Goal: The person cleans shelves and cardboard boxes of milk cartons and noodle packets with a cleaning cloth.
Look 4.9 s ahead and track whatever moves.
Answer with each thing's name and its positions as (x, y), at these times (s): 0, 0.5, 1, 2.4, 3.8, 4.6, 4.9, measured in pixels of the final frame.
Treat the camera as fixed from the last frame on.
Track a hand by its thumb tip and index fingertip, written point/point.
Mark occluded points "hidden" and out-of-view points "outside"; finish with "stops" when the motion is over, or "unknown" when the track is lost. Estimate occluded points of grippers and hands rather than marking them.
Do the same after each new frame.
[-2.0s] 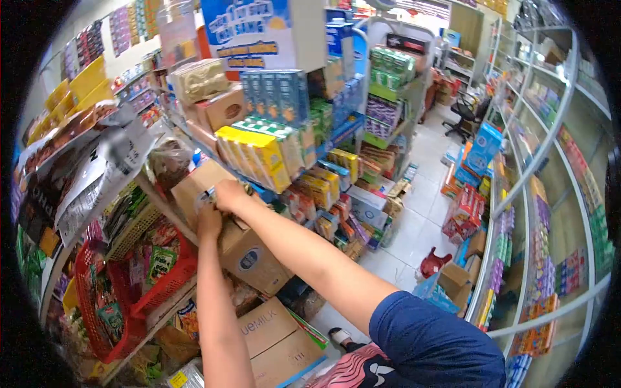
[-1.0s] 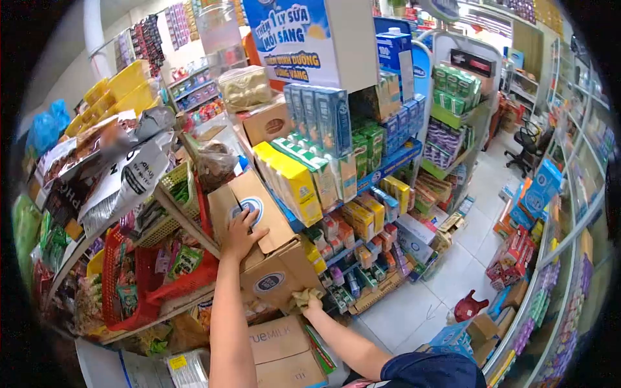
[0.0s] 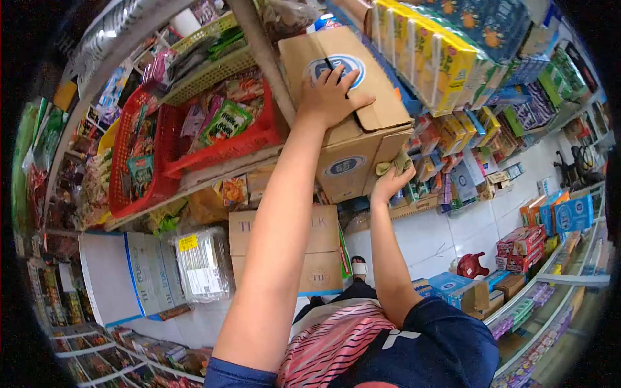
olive-green cleaning cloth: (393, 165) (360, 199) (355, 176) (475, 267) (548, 79) (541, 86) (541, 81)
left hand: (370, 102)/(352, 71) (370, 100)/(353, 68) (369, 101)/(353, 70) (372, 104)/(353, 85) (548, 86)/(546, 75) (541, 91)/(539, 81) (539, 82)/(539, 72)
right hand: (392, 167)/(404, 160) (359, 194)/(368, 198) (361, 166)/(355, 159) (477, 264)/(478, 258) (558, 103)/(557, 97) (563, 103)/(560, 102) (562, 103)/(560, 102)

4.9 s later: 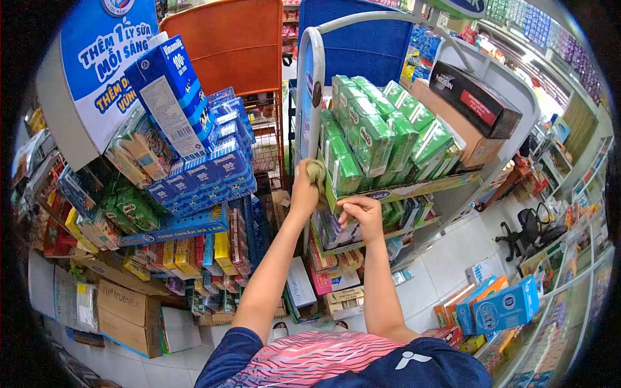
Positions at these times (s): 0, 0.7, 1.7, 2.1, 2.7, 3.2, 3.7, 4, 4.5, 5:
olive-green cleaning cloth: (316, 176) (317, 179) (339, 265) (363, 225) (417, 196) (456, 186) (471, 182) (446, 192) (367, 238) (221, 226)
left hand: (311, 179)/(312, 160) (314, 165)/(307, 158) (333, 265)/(332, 247) (325, 252)/(325, 231) (336, 203)/(324, 183) (339, 203)/(328, 183) (340, 203)/(327, 183) (341, 202)/(325, 185) (349, 237)/(346, 216) (219, 219)/(198, 207)
right hand: (345, 204)/(339, 203) (348, 204)/(340, 202) (345, 208)/(340, 205) (358, 228)/(373, 212) (420, 207)/(417, 196) (457, 197)/(458, 186) (469, 185)/(475, 180) (441, 193)/(450, 190) (365, 243)/(372, 226) (311, 255)/(305, 244)

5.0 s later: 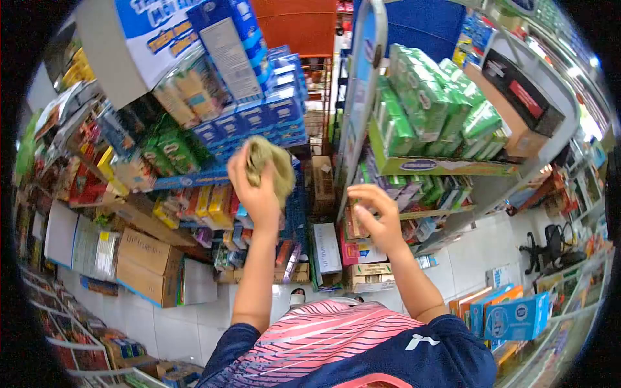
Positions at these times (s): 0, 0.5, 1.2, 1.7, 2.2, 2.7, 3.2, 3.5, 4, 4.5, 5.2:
olive-green cleaning cloth: (271, 167) (268, 130) (232, 153) (215, 237) (197, 309) (357, 214) (431, 257) (413, 269) (416, 270) (427, 223) (405, 236)
large blue Vinamilk milk carton: (231, 48) (231, 48) (231, 48) (232, 46) (283, 32) (375, 236) (415, 262) (409, 259) (408, 257) (398, 263) (391, 256)
left hand: (269, 160)/(249, 145) (263, 139)/(273, 131) (227, 163)/(231, 149) (199, 234)/(185, 229) (188, 312)/(181, 307) (354, 231)/(355, 208) (416, 265)/(438, 257) (404, 279)/(418, 269) (403, 280)/(421, 271) (413, 233)/(431, 220) (396, 247)/(398, 236)
right hand: (357, 209)/(353, 197) (292, 104)/(287, 85) (290, 108)/(289, 89) (214, 56)/(248, 8) (273, 41)/(297, 16) (375, 267)/(373, 221) (423, 281)/(421, 250) (423, 271)/(411, 249) (431, 265)/(416, 247) (413, 278)/(413, 247) (395, 275)/(414, 237)

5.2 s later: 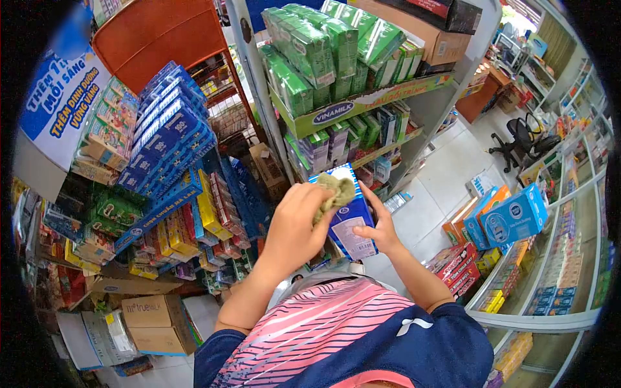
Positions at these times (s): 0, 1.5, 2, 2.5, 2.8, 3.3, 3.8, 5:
olive-green cleaning cloth: (335, 192) (293, 183) (298, 221) (291, 243) (241, 248) (243, 240) (218, 327) (231, 326)
large blue Vinamilk milk carton: (344, 213) (341, 213) (326, 198) (314, 194) (270, 156) (220, 145) (109, 79) (87, 124)
left hand: (331, 207)/(327, 195) (271, 197)/(314, 181) (282, 203)/(300, 189) (297, 252)/(282, 231) (229, 244)/(220, 231) (275, 249)/(275, 233) (218, 325)/(213, 322) (223, 328)/(220, 326)
right hand: (353, 232)/(359, 186) (359, 265)/(384, 176) (339, 231)/(350, 155) (330, 206)/(317, 156) (292, 138)/(285, 106) (226, 138)/(234, 82) (96, 75)/(117, 27) (191, 270)/(178, 263)

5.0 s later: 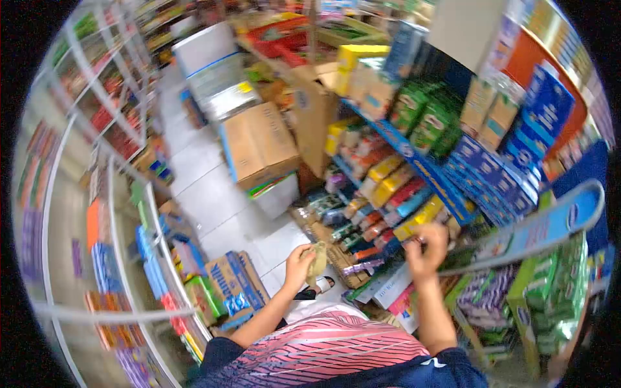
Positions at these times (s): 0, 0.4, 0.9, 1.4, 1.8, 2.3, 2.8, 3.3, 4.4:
olive-green cleaning cloth: (316, 261) (314, 280) (231, 208) (167, 196) (167, 136) (170, 97) (162, 76) (170, 45) (212, 26)
left hand: (313, 254)/(312, 248) (309, 281)/(308, 269) (213, 210)/(214, 201) (158, 209)/(158, 203) (152, 140)/(154, 137) (158, 106)/(159, 105) (162, 80)/(162, 78) (159, 59)/(162, 57) (176, 46)/(178, 42)
right hand: (411, 244)/(419, 231) (308, 288)/(309, 274) (248, 203)/(247, 196) (175, 183)/(172, 180) (180, 133)/(180, 131) (177, 88)/(178, 89) (161, 72)/(164, 72) (168, 49)/(170, 43) (209, 28)/(212, 26)

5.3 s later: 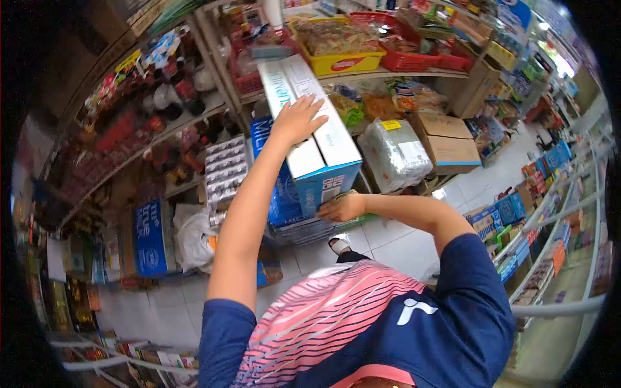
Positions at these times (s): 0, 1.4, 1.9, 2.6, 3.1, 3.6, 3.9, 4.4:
olive-green cleaning cloth: (333, 206) (310, 107) (319, 87) (347, 130) (362, 193) (285, 168) (286, 170) (289, 178)
left hand: (325, 120)/(320, 101) (318, 110)/(309, 93) (318, 110)/(309, 93) (314, 107)/(302, 93) (299, 132)/(299, 124) (299, 166)/(274, 151) (288, 169)/(278, 150) (282, 173)/(278, 163)
right hand: (335, 216)/(320, 215) (310, 94)/(305, 92) (319, 82)/(316, 71) (352, 124)/(341, 108) (358, 179)/(350, 173) (305, 177)/(285, 158) (297, 169)/(289, 151) (284, 168)/(276, 153)

